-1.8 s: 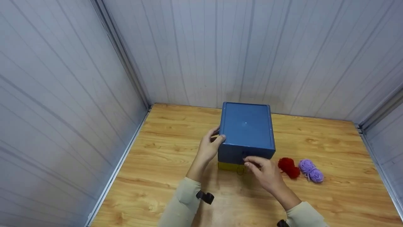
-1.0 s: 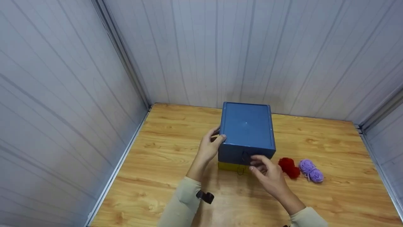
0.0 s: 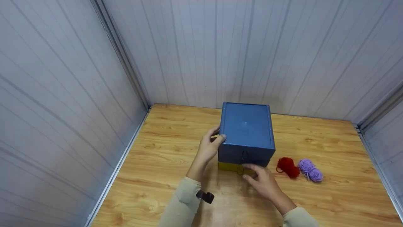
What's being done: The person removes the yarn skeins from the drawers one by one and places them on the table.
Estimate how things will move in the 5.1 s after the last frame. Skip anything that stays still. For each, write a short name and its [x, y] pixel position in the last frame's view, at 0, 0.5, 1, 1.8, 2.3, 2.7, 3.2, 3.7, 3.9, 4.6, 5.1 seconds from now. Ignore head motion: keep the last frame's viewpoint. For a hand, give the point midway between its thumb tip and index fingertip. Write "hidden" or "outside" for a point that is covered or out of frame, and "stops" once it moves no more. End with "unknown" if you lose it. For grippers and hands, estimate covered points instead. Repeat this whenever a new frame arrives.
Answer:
blue plastic drawer: [243, 161] [243, 161] [244, 162] [244, 167] [244, 172] [245, 174] stops
right hand: [240, 170] [239, 171] [240, 172] [240, 185] [241, 193] [241, 198] [243, 202] [245, 201] [247, 199] [251, 178] [245, 173]

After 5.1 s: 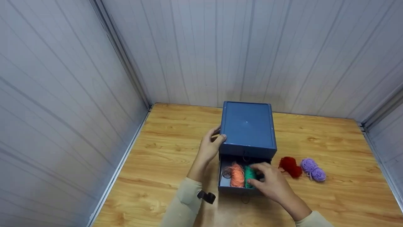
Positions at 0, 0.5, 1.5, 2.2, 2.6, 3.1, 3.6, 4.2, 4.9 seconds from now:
teal green yarn skein: [251, 175] [249, 175] [253, 171] [270, 172] [279, 172] [283, 177] stops
right hand: [246, 173] [242, 174] [249, 173] [267, 174] [275, 173] [279, 178] [280, 180] [279, 178] [280, 173]

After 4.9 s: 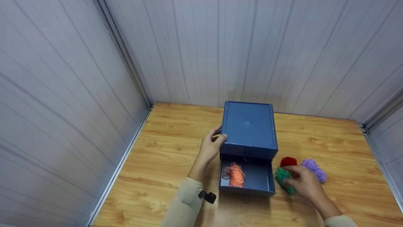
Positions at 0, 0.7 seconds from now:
right hand: [281, 173] [266, 167]

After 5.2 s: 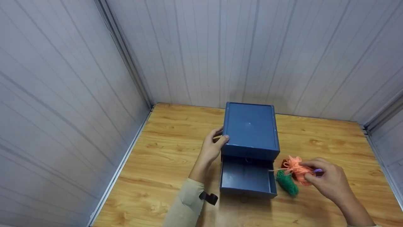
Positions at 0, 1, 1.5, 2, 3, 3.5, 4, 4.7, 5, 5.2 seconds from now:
orange yarn skein: [300, 171] [318, 187] stops
right hand: [300, 167] [318, 184] [316, 189] [317, 185] [288, 175] [276, 183] [262, 196] [252, 203] [248, 202] [244, 203]

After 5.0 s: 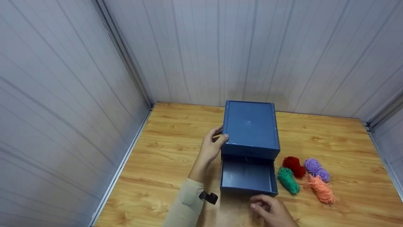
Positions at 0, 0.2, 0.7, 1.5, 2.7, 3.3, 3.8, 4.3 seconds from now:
blue plastic drawer: [249, 176] [249, 176] [249, 176] [249, 172] [247, 164] stops
right hand: [249, 201] [245, 202] [241, 201] [243, 194] [244, 174] [245, 168] [245, 172] [244, 175]

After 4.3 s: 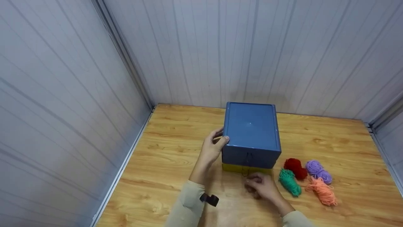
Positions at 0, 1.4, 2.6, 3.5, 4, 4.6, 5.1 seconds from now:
yellow plastic drawer: [247, 170] [246, 169] [247, 176] [247, 182] [247, 185] stops
right hand: [245, 177] [244, 177] [243, 190] [244, 204] [243, 210] [245, 212] [250, 196]

